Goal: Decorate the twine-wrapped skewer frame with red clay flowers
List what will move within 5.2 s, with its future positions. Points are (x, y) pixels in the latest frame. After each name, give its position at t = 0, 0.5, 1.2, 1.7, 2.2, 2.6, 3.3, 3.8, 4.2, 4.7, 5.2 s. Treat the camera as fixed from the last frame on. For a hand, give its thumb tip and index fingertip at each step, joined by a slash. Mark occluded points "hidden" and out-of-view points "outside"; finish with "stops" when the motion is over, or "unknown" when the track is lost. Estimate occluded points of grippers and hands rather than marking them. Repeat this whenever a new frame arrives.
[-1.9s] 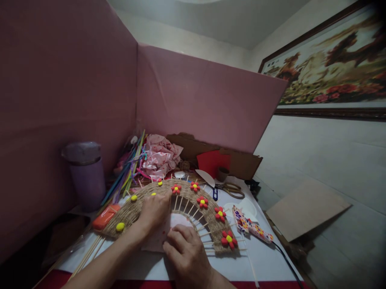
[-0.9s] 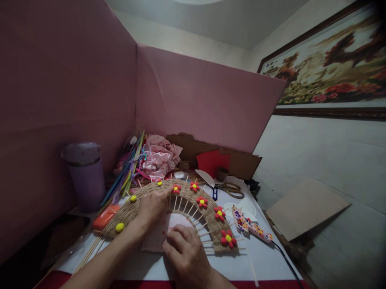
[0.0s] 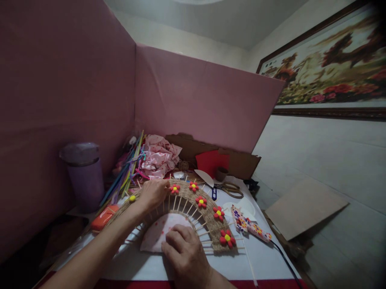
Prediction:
left hand: (169, 188)/(169, 189) (168, 188)/(167, 192) (164, 196)/(173, 187) (162, 197)/(168, 193) (163, 196)/(172, 185) (161, 197)/(173, 184) (161, 198)/(172, 185) (161, 187)/(164, 182) (166, 194)/(176, 187) (163, 187)/(170, 181) (186, 215)/(185, 219)
right hand: (168, 253)/(163, 249) (167, 253)/(162, 248) (167, 253)/(162, 246) (167, 253)/(161, 246) (167, 252)/(162, 247) (167, 252)/(162, 246) (168, 252)/(162, 246) (167, 253)/(162, 246) (167, 251)/(162, 245) (168, 252)/(163, 247) (186, 233)/(182, 226)

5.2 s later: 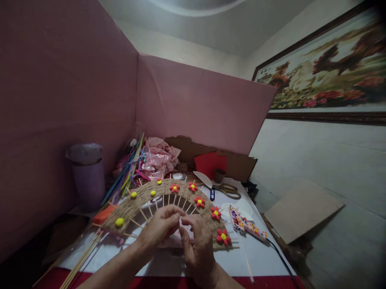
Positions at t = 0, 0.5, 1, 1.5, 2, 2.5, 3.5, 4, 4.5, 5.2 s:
bundle of bamboo skewers: (84, 258) (84, 258) (84, 258) (84, 258) (84, 258) (84, 258) (84, 258) (84, 258) (76, 269) (68, 282)
left hand: (184, 212)/(184, 216) (182, 217)/(187, 217) (189, 207)/(189, 217) (138, 192)/(135, 202) (165, 134)/(166, 144) (158, 118)/(160, 131) (131, 123)/(137, 138) (72, 266)/(80, 262) unknown
right hand: (184, 230)/(181, 223) (180, 233)/(176, 231) (186, 224)/(182, 227) (180, 235)/(177, 238) (178, 237)/(175, 239) (177, 239)/(173, 241) (96, 281)/(90, 282) (98, 278)/(90, 274) (98, 277)/(91, 277) (104, 273)/(99, 272)

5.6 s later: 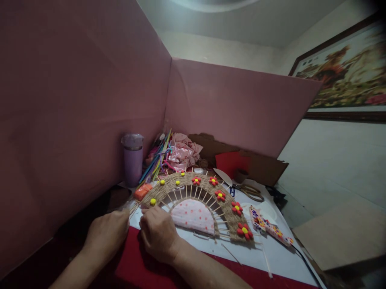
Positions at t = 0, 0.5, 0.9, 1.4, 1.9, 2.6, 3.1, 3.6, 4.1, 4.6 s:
bundle of bamboo skewers: (131, 210) (132, 208) (129, 218) hidden hidden (136, 210) stops
lump of red clay: hidden hidden hidden hidden hidden (185, 196) (193, 201) (193, 202) (194, 203) hidden
left hand: (123, 216)/(124, 223) (122, 219)/(128, 217) (125, 225)/(124, 230) (141, 202)/(142, 204) (194, 187)/(184, 198) (191, 197)/(190, 196) (194, 198)/(191, 199) (195, 200)/(190, 201) (194, 199)/(192, 202) (196, 202)/(193, 202)
right hand: (143, 228)/(142, 227) (146, 220)/(145, 220) (146, 221)/(144, 221) (158, 207)/(156, 211) (194, 196)/(188, 194) (200, 202)/(197, 201) (198, 203)/(193, 200) (194, 206)/(193, 204) (196, 206)/(194, 199) (195, 206)/(193, 204)

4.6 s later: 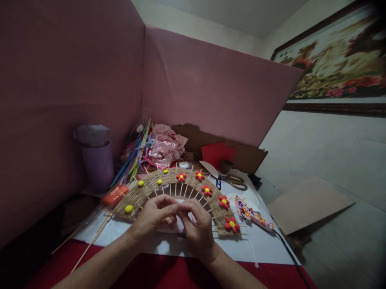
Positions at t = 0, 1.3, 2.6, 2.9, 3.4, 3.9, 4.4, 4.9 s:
left hand: (180, 206)/(177, 206) (179, 211)/(173, 207) (180, 206)/(175, 214) (179, 203)/(179, 216) (180, 203)/(175, 215) (182, 206)/(175, 212) (180, 208)/(174, 214) (174, 207)/(170, 212)

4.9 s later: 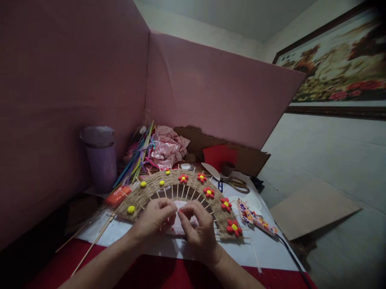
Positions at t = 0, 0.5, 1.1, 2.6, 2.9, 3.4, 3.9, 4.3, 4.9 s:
small red clay petal: hidden hidden (186, 207) (183, 210) (181, 210) (182, 209) (182, 209) (182, 209) (178, 178)
left hand: (177, 208)/(172, 213) (175, 204)/(176, 209) (177, 206)/(179, 206) (181, 205)/(176, 221) (181, 204)/(175, 218) (182, 204)/(175, 219) (182, 205)/(177, 217) (182, 207)/(177, 215) (179, 206)/(181, 211)
right hand: (182, 215)/(180, 217) (184, 210)/(179, 207) (189, 204)/(186, 212) (185, 210)/(182, 203) (186, 209)/(183, 203) (182, 210)/(182, 208) (182, 210)/(181, 210) (183, 210)/(182, 210) (179, 180)/(179, 181)

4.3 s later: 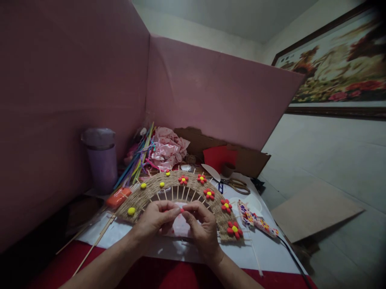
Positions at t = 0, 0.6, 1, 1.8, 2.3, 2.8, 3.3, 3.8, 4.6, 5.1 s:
small red clay petal: (182, 210) (178, 180) (170, 172) stops
left hand: (182, 208)/(177, 217) (180, 207)/(182, 212) (175, 219)/(179, 224) (155, 171)/(158, 164) (161, 173)/(162, 165) (160, 172)/(163, 167) (161, 171)/(163, 168) stops
right hand: (183, 212)/(182, 212) (180, 182)/(179, 182) (171, 172)/(170, 171) (170, 173)/(169, 173) (169, 173)/(169, 172) (178, 175)/(170, 172) (175, 176)/(168, 173) (175, 176)/(167, 173) (170, 175)/(164, 172) (177, 175)/(167, 169)

